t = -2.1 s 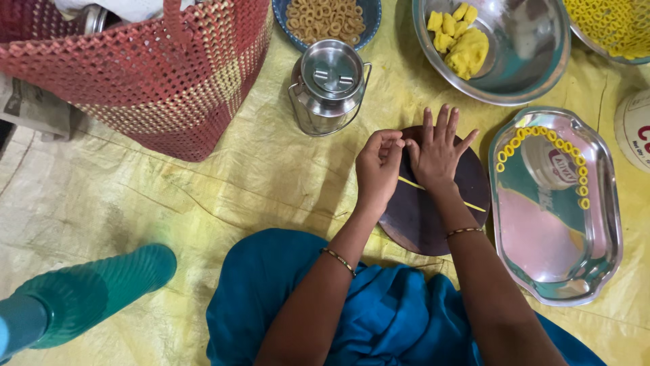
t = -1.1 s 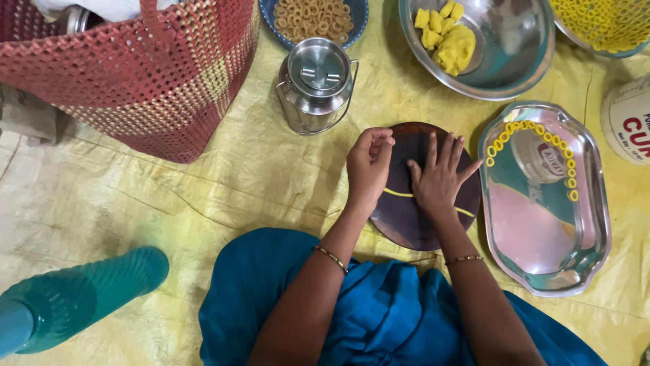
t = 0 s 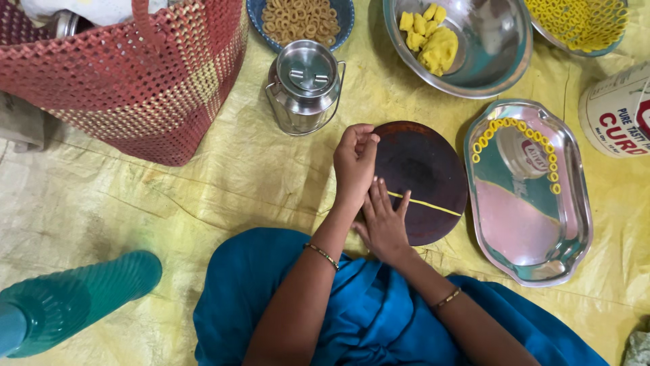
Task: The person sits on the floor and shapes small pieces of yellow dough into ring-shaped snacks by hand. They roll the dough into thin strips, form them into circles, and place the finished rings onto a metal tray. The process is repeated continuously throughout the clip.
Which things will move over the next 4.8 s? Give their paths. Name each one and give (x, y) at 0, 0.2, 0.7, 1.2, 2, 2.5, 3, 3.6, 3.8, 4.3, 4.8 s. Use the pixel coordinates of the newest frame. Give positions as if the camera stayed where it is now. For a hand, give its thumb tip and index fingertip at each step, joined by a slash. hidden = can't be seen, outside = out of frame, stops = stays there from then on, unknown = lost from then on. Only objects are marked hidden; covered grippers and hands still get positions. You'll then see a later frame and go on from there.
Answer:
right hand: (353, 223)/(366, 190) (355, 217)/(365, 184) (348, 242)/(360, 206) (350, 236)/(364, 200) (347, 245)/(360, 210) (346, 220)/(353, 189) (408, 234)/(432, 203) (381, 244)/(398, 208) (378, 228)/(396, 194) (368, 242)/(384, 207) (370, 231)/(388, 197)

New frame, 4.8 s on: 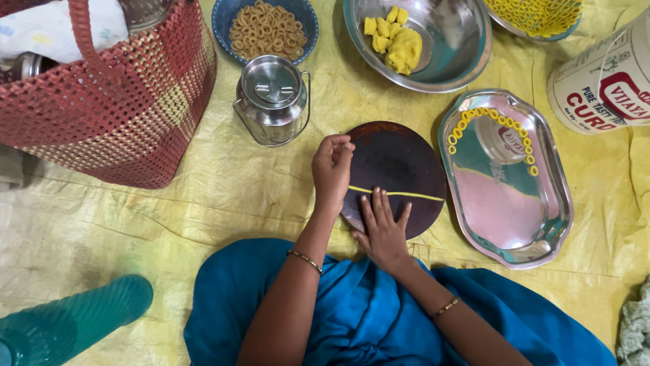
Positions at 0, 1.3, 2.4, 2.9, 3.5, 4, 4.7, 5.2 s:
thin yellow dough strip: (394, 193) (394, 195) (393, 196) (395, 194) (392, 195) (392, 180) (392, 198) (394, 186)
right hand: (353, 231)/(365, 196) (385, 221)/(407, 192) (407, 223)/(432, 198) (418, 212)/(444, 190) (424, 189)/(445, 166) (422, 158)/(439, 137) (430, 188)/(445, 162) (397, 167)/(412, 139)

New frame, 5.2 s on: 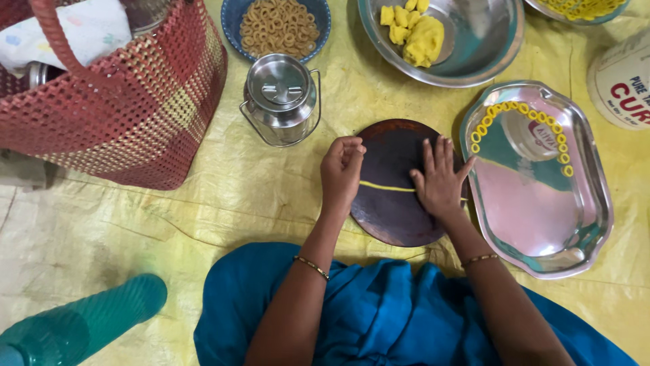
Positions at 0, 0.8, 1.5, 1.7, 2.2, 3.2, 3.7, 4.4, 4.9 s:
thin yellow dough strip: (408, 190) (406, 202) (405, 175) (405, 183) (404, 201) (402, 196) (402, 201) (402, 195) (398, 195)
left hand: (362, 147)/(362, 143) (358, 142)/(362, 143) (353, 141)/(358, 140) (353, 141)/(359, 138) (349, 140)/(358, 139) (311, 136)/(332, 132) (307, 135)/(320, 125) stops
right hand: (412, 170)/(428, 140) (400, 202)/(414, 169) (395, 153)/(409, 123) (392, 165)/(404, 133) (373, 203)/(387, 168) (362, 189)/(373, 154) (350, 192)/(359, 157) (347, 189)/(354, 153) (337, 177)/(341, 145)

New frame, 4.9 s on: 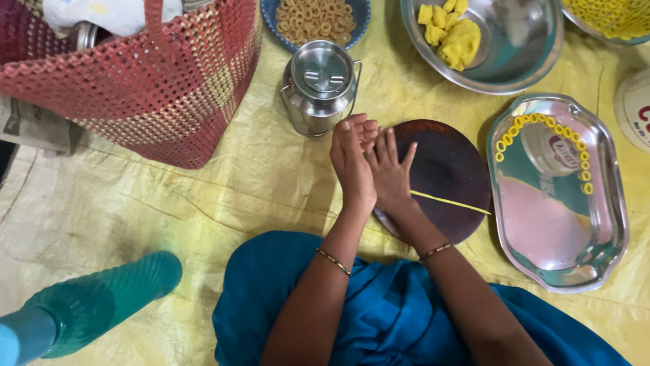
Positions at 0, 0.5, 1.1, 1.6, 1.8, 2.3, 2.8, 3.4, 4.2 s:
thin yellow dough strip: (424, 195) (423, 194) (426, 203) (429, 202) (430, 206) (436, 202) (388, 198) (411, 203) (395, 202)
short yellow dough strip: hidden hidden hidden hidden hidden hidden (470, 199) (454, 192) (458, 192)
left hand: (346, 125)/(365, 118) (346, 122)/(365, 116) (346, 124)/(364, 117) (433, 194)/(429, 182) (426, 200)/(426, 189) (440, 209)/(435, 200) (435, 203)/(433, 201) (410, 178)/(410, 170) (390, 147)/(390, 143)
right hand: (362, 172)/(369, 140) (355, 189)/(363, 150) (357, 180)/(365, 144) (438, 211)/(443, 195) (439, 211)/(438, 206) (449, 200)/(445, 189) (494, 184)/(474, 178) (484, 186)/(493, 177) (398, 182)/(398, 179)

